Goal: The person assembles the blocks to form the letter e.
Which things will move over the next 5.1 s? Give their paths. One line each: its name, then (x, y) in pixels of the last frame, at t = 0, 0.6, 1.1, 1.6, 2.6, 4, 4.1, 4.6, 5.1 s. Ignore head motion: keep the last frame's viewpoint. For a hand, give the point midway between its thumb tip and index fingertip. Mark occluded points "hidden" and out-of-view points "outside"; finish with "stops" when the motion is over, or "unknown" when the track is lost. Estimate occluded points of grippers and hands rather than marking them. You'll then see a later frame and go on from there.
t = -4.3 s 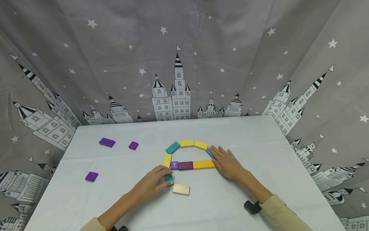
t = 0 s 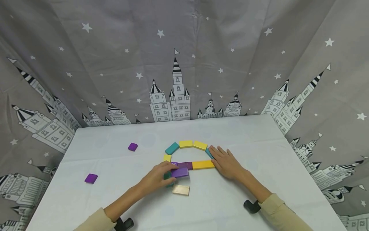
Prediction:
purple rectangular block: (180, 173) (193, 184) (197, 186) (197, 190) stops
left hand: (171, 173) (184, 185) (188, 187) (188, 190) (185, 189) (185, 191) (185, 191) (178, 177) (142, 148)

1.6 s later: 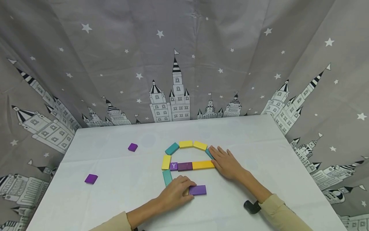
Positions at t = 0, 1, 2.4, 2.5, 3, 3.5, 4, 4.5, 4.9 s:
left hand: (188, 190) (185, 190) (185, 191) (185, 191) (178, 177) (142, 148) (126, 145) (125, 147) (132, 146)

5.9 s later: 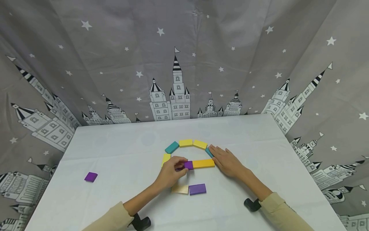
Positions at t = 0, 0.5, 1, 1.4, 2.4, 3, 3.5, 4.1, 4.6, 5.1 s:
purple square block: (189, 166) (205, 177) (209, 182) (211, 186) stops
left hand: (181, 165) (197, 177) (202, 181) (204, 185) (203, 188) (202, 188) (202, 188) (194, 178) (154, 160) (111, 160)

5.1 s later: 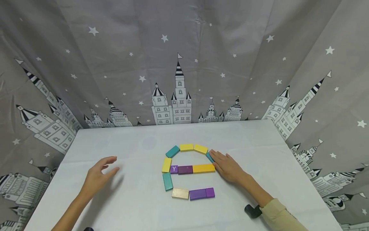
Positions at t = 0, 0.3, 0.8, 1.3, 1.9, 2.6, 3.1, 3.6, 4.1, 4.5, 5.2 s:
purple square block: (92, 180) (92, 180) (92, 180) (91, 180) (106, 175) (142, 170) (167, 171) (192, 177) (206, 184) (211, 185) (217, 185)
left hand: (112, 163) (98, 167) (91, 173) (88, 178) (101, 175) (137, 170) (161, 171) (185, 178) (200, 184) (206, 186) (211, 186)

